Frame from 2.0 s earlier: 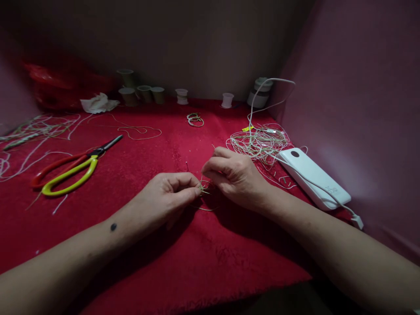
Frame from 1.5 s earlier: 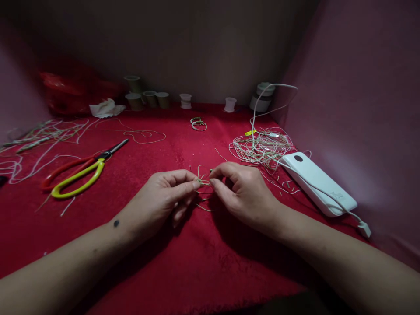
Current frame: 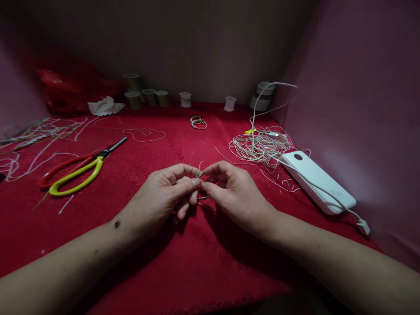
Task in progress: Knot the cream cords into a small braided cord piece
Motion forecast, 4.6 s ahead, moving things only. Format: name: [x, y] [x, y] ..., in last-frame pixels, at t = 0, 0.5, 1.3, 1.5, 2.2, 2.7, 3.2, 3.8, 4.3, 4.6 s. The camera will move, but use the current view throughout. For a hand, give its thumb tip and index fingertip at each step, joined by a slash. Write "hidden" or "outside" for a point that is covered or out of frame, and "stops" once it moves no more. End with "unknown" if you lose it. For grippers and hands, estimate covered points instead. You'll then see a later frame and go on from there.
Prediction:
small knotted cream cord piece: [199, 178] [203, 181] [201, 187] [203, 188] [203, 192] [204, 194] [204, 194] [204, 193] [204, 189] [204, 188]
left hand: [204, 179]/[202, 181] [197, 174]/[198, 168] [200, 186]/[202, 183] [201, 188]/[204, 192] [206, 191]/[200, 199] [205, 195]/[199, 200] [204, 194]/[200, 198] [204, 193]/[201, 198] [205, 188]/[199, 197] [204, 186]/[200, 196]
right hand: [202, 185]/[201, 180] [202, 185]/[209, 191] [205, 190]/[208, 195] [205, 190]/[208, 195] [205, 193]/[213, 195] [204, 192]/[213, 195] [205, 191]/[212, 195] [206, 193]/[211, 195] [209, 191]/[207, 195] [212, 187]/[208, 193]

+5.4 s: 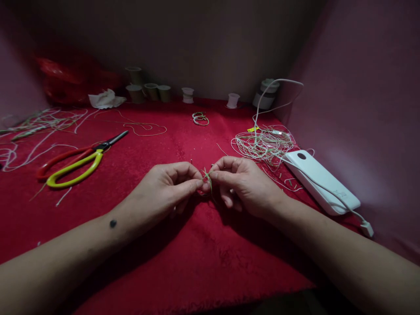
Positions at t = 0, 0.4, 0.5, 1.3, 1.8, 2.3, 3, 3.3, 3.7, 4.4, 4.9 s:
small knotted cream cord piece: [207, 178] [208, 178] [208, 177] [207, 178] [206, 177] [203, 180] [202, 179] [205, 179] [210, 175] [216, 167] [215, 168]
left hand: [206, 182]/[205, 189] [207, 184]/[203, 184] [207, 184]/[203, 188] [212, 189]/[208, 199] [209, 189]/[205, 196] [207, 181]/[202, 196] [207, 183]/[204, 196] [204, 177]/[200, 195] [202, 185]/[199, 194] [200, 189]/[208, 196] [200, 177]/[200, 182]
right hand: [208, 175]/[213, 177] [207, 175]/[211, 176] [206, 175]/[210, 176] [206, 174]/[210, 177] [207, 175]/[211, 178] [205, 180]/[208, 180] [205, 181]/[205, 189] [208, 180]/[213, 187] [212, 175]/[219, 182] [217, 167]/[226, 178] [215, 170]/[223, 178]

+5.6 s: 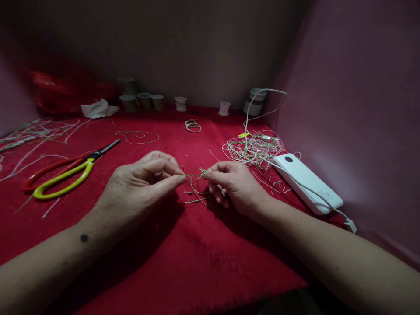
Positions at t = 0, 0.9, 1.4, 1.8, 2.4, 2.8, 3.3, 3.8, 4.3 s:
small knotted cream cord piece: [204, 174] [195, 186] [194, 187] [192, 194] [192, 194] [192, 195] [191, 194] [195, 193] [196, 191]
left hand: [186, 177]/[182, 185] [194, 192]/[193, 194] [182, 174]/[187, 175] [189, 184]/[196, 188] [190, 184]/[189, 192] [183, 182]/[183, 186] [173, 170]/[179, 167] [191, 193]/[198, 194] [190, 193]/[195, 193]
right hand: [205, 176]/[211, 184] [197, 189]/[199, 193] [200, 191]/[199, 194] [198, 196]/[196, 201] [194, 196]/[196, 200] [192, 196]/[196, 201] [193, 195]/[197, 199] [195, 194]/[200, 201] [196, 192]/[199, 195]

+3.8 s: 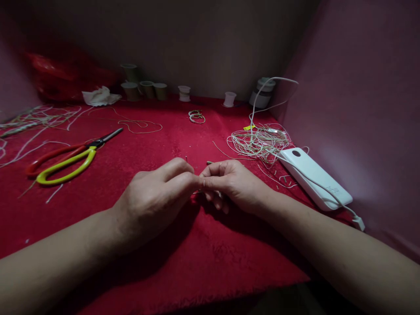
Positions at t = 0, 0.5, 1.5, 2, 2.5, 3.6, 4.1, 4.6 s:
small knotted cream cord piece: [198, 184] [200, 182] [197, 176] [199, 178] [200, 175] [198, 178] [199, 177] [196, 184]
left hand: [194, 183]/[201, 185] [194, 183]/[198, 184] [194, 179]/[195, 183] [198, 182]/[199, 185] [193, 180]/[199, 183] [199, 183]/[195, 188] [175, 173]/[170, 179] unknown
right hand: [199, 185]/[203, 191] [200, 182]/[203, 186] [197, 175]/[203, 181] [198, 178]/[205, 184] [199, 174]/[209, 182] [201, 180]/[207, 184] [200, 179]/[208, 184] [200, 187]/[206, 191]

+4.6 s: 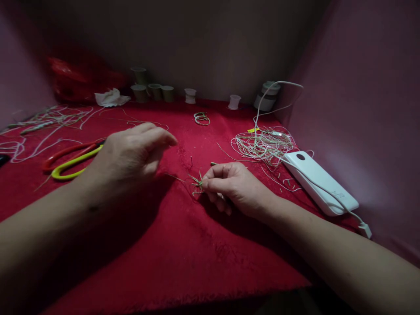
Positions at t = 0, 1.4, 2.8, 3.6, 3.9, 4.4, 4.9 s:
right hand: [203, 187]/[209, 191] [205, 184]/[209, 188] [202, 188]/[206, 191] [202, 185]/[208, 189] [204, 183]/[207, 185] [202, 177]/[211, 186] [202, 170]/[209, 182]

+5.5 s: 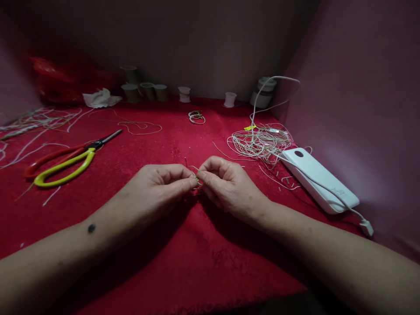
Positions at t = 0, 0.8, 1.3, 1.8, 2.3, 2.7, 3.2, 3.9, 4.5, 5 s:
small knotted cream cord piece: [198, 181] [198, 177] [199, 179] [198, 178] [197, 178] [196, 176] [197, 176] [200, 175] [194, 171] [197, 176]
left hand: [203, 181]/[197, 193] [199, 178]/[194, 185] [201, 185]/[198, 188] [200, 181]/[195, 191] [200, 180]/[197, 191] [199, 177]/[197, 189] [196, 183]/[196, 183] [199, 178]/[193, 189] [193, 172]/[190, 183] [196, 180]/[192, 189]
right hand: [196, 173]/[202, 181] [199, 171]/[205, 177] [199, 169]/[205, 179] [201, 169]/[206, 177] [207, 170]/[205, 161] [201, 177]/[195, 168] [199, 179]/[200, 175] [193, 189]/[203, 173] [205, 168]/[210, 159] [199, 178]/[195, 176]

